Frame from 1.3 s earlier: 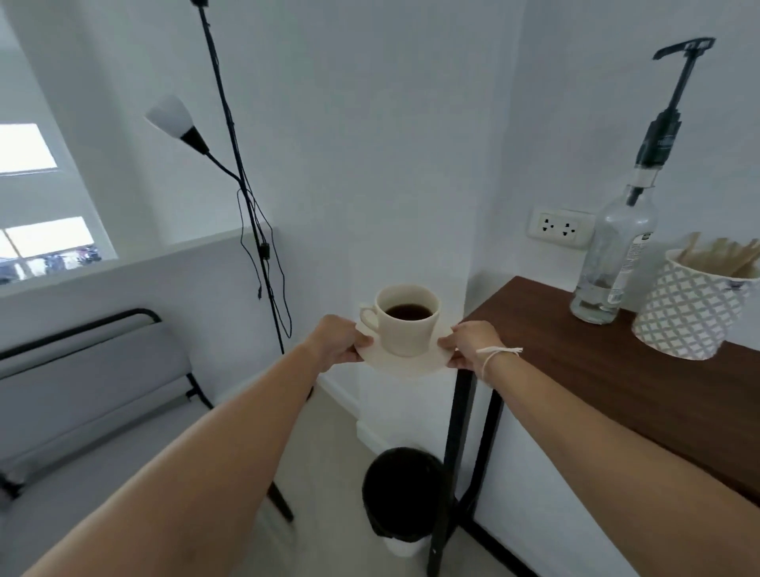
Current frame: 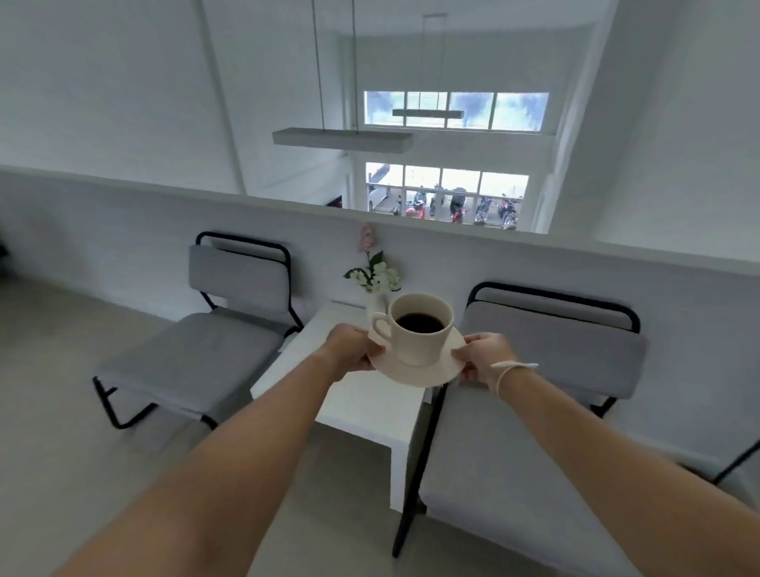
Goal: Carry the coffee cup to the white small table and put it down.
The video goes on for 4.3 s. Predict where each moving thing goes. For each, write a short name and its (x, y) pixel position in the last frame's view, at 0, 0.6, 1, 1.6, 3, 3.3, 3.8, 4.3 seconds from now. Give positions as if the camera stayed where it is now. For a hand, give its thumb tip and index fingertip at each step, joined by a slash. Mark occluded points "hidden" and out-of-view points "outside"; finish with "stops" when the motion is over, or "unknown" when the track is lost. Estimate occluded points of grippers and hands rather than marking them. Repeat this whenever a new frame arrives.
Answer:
cream coffee cup: (419, 328) (321, 307) (306, 308) (322, 329) (344, 374) stops
cream saucer: (417, 356) (322, 323) (304, 319) (319, 336) (344, 378) stops
left hand: (379, 353)/(385, 346) (297, 326)/(302, 317) (282, 317)/(288, 308) (302, 334)/(310, 326) (329, 373)/(334, 369) (329, 375)/(334, 372) (327, 374)/(336, 372) (328, 374)/(332, 377)
right hand: (455, 357)/(451, 348) (350, 321)/(345, 312) (325, 321)/(327, 315) (339, 340)/(341, 332) (361, 385)/(364, 379) (360, 387)/(363, 382) (363, 389)/(366, 384) (363, 387)/(370, 383)

